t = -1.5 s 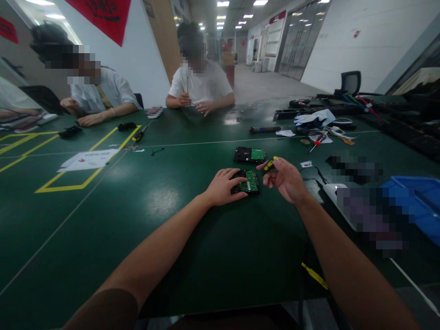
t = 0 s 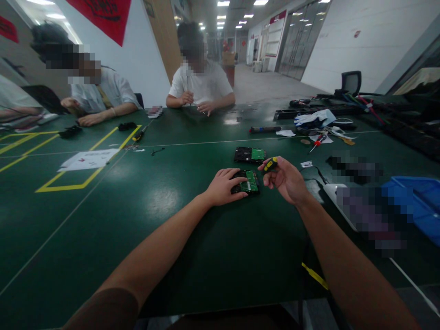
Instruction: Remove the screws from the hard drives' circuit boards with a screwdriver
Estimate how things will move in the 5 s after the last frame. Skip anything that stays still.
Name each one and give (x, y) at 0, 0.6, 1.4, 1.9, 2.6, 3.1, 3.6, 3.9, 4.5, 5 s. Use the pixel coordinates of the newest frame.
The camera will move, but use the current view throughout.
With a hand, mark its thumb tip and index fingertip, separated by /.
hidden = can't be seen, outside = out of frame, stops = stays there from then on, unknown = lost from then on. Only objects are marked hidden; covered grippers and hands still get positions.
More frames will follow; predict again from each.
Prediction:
black and yellow screwdriver: (268, 167) (262, 164) (260, 160) stops
right hand: (278, 157)/(267, 162) (265, 152)/(261, 155) (260, 158)/(256, 157) (262, 157)/(260, 155) (262, 153)/(262, 153) (263, 153)/(262, 152) (265, 152)/(260, 148) (260, 153)/(260, 151) (253, 155)/(260, 157) (257, 160)/(257, 157)

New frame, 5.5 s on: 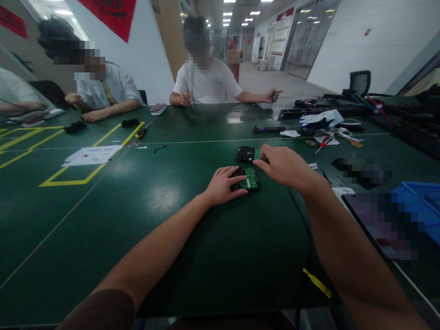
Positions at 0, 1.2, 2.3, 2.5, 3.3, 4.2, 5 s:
right hand: (257, 160)/(262, 158) (258, 152)/(260, 151) (264, 153)/(262, 153) (267, 152)/(261, 151) (259, 154)/(262, 153) stops

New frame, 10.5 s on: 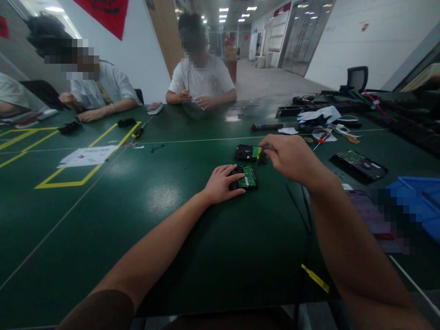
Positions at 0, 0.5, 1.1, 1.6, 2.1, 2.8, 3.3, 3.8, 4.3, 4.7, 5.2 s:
right hand: (266, 150)/(259, 149) (259, 152)/(261, 151) (265, 151)/(257, 149) (257, 151)/(259, 153) (257, 156)/(260, 156) (261, 163)/(260, 159) (261, 162)/(263, 159) (262, 162)/(260, 160) (261, 161)/(259, 159) stops

